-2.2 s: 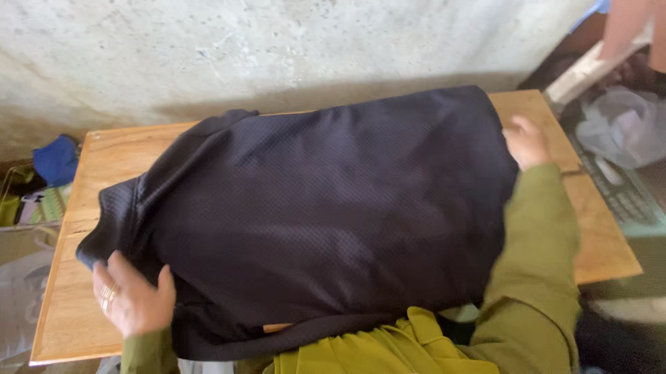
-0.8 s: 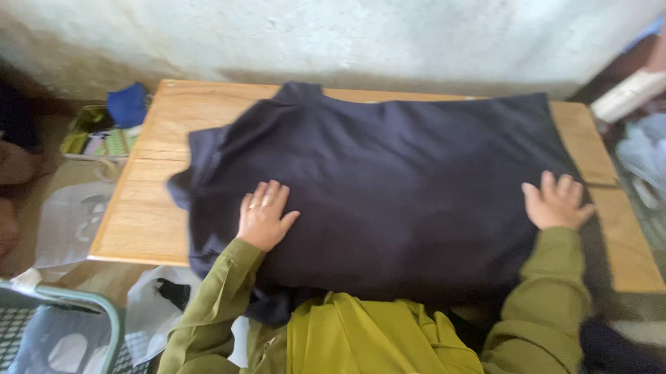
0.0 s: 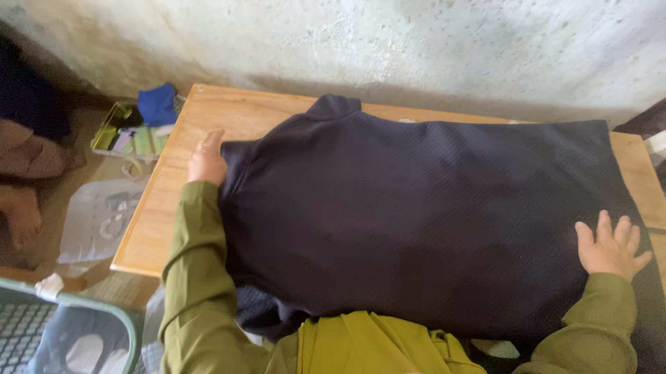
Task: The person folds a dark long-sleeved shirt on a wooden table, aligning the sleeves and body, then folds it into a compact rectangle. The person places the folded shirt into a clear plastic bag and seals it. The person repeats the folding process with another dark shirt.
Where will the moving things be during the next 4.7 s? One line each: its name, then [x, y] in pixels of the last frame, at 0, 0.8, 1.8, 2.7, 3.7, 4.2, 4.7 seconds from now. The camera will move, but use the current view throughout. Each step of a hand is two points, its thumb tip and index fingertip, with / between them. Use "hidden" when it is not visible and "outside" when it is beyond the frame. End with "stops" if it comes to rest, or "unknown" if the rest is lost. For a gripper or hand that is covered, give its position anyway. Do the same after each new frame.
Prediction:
dark navy long-sleeved shirt: [416, 223] [408, 216] [409, 209] [406, 206] [411, 212] [409, 236] [405, 251]
left hand: [219, 156]/[223, 135] [271, 104]/[268, 113] [297, 117]/[299, 127] [253, 106]/[253, 101] [238, 188]/[214, 173] [216, 288]/[209, 292] [220, 312]/[225, 305]
right hand: [579, 223]/[606, 211] [510, 172]/[530, 153] [509, 176]/[527, 159] [509, 173]/[527, 157] [650, 255]/outside [634, 373]/[633, 357] outside

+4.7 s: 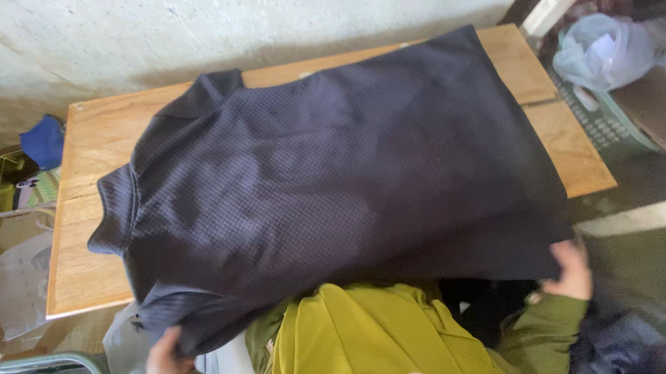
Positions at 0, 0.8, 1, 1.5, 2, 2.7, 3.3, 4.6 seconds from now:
dark navy long-sleeved shirt: [333, 192] [320, 157] [315, 155] [325, 160] [313, 151] [315, 160] [320, 149] [326, 154]
left hand: [180, 315]/[186, 308] [174, 237]/[140, 229] [157, 241]/[120, 238] [157, 234]/[137, 228] [152, 228]/[138, 225] [138, 242]/[134, 234] [128, 250]/[129, 253] [151, 144]/[133, 132]
right hand: [534, 255]/[545, 251] [502, 145]/[522, 128] [454, 183]/[449, 191] [312, 273]/[301, 250] [350, 277]/[343, 268] [429, 162]/[431, 155] [406, 167]/[409, 148] [477, 132]/[496, 110]

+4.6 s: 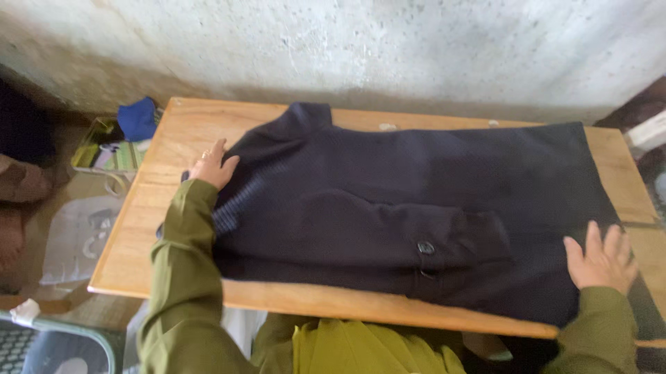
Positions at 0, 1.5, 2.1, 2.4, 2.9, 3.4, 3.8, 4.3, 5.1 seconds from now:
dark navy long-sleeved shirt: [395, 213] [386, 229] [358, 226] [375, 202] [379, 236] [389, 229] [391, 235] stops
left hand: [236, 158]/[224, 142] [220, 172]/[227, 161] [225, 170]/[231, 160] [222, 162]/[230, 158] [226, 157]/[223, 146] [233, 171]/[239, 168] [241, 169]/[245, 174] [239, 176]/[244, 171] [251, 178]/[246, 171]
right hand: [568, 238]/[595, 219] [625, 286]/[633, 285] [310, 138]/[312, 142] [285, 205]/[290, 201] [392, 210]/[383, 191] [250, 256]/[221, 243] [483, 191]/[482, 195] [519, 231]/[520, 234] [528, 222]/[533, 205]

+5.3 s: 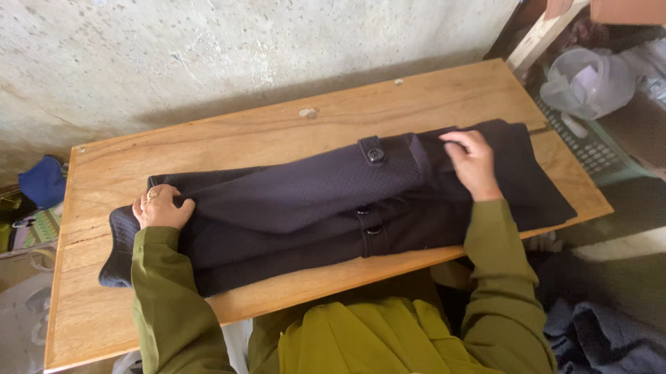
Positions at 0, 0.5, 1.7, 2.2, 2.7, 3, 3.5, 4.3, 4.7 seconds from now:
dark navy long-sleeved shirt: [338, 206] [341, 212] [321, 206] [310, 210] [314, 216] [323, 209] [299, 202] [246, 220] [328, 161]
left hand: [190, 204]/[178, 197] [245, 221]/[223, 197] [401, 206]/[400, 171] [387, 219]/[379, 191] [317, 196]/[313, 185] [318, 207]/[292, 182] [317, 212]/[299, 190] [305, 303]/[320, 296] [236, 175]/[286, 156]
right hand: [441, 148]/[438, 140] [421, 205]/[416, 195] [504, 153]/[538, 145] [457, 162]/[464, 132] [368, 158]/[365, 140] [391, 163]/[397, 143] [371, 187]/[380, 137] [290, 186]/[281, 189] [339, 215]/[309, 197]

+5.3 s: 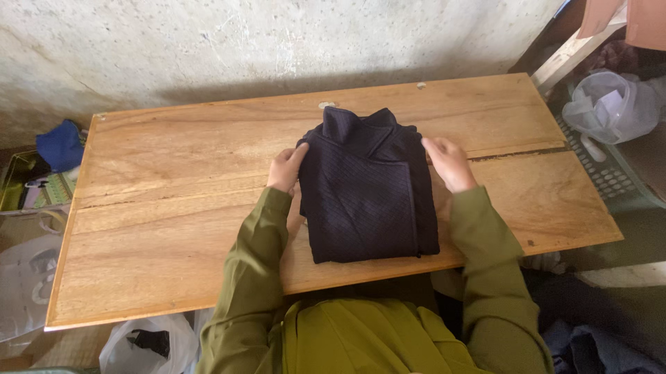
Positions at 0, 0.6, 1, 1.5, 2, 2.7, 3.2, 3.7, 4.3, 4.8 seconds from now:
dark navy long-sleeved shirt: [367, 192] [365, 181] [364, 181] [368, 191] [366, 202] [367, 177] [367, 184] [368, 177] stops
left hand: [302, 147]/[305, 148] [295, 179]/[299, 180] [303, 211]/[304, 211] [329, 187]/[315, 159] [335, 155]/[329, 140] [308, 150]/[303, 133] [324, 119]/[322, 117] [311, 105]/[308, 107] [348, 188]/[329, 193] [402, 195]/[394, 170]
right hand: [424, 142]/[425, 144] [433, 171]/[423, 174] [434, 208]/[432, 210] [398, 165]/[402, 148] [352, 171]/[354, 162] [430, 140]/[437, 123] [390, 122]/[405, 120] [418, 111]/[412, 102] [392, 172]/[390, 161] [410, 146]/[409, 135]

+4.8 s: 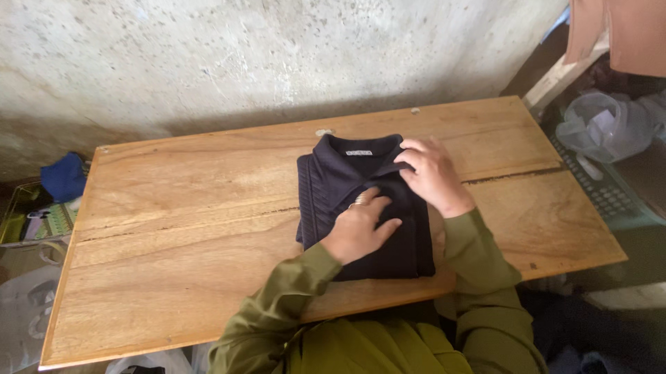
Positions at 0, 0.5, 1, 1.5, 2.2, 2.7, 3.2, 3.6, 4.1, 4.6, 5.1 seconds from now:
dark navy long-sleeved shirt: [364, 206] [362, 206] [362, 205] [363, 204] [354, 234] [354, 234] [354, 234] [354, 234] [354, 234] [354, 234] [367, 226]
small black hang tag: hidden hidden hidden hidden hidden hidden hidden hidden [312, 289] [409, 183] hidden
left hand: [396, 223]/[387, 199] [394, 215]/[395, 190] [398, 224]/[394, 195] [396, 222]/[398, 191] [310, 325]/[320, 298] outside/[132, 364] outside/[154, 373] outside [276, 303]/[278, 293] [328, 201]/[332, 200] [365, 164]/[362, 174]
right hand: [402, 173]/[400, 163] [402, 201]/[401, 195] [406, 127]/[394, 127] [392, 126]/[392, 125] [393, 363]/[352, 347] outside [325, 329]/[311, 316] [343, 235]/[342, 202] [321, 308]/[313, 267] [424, 185]/[417, 187] [376, 167]/[369, 155]

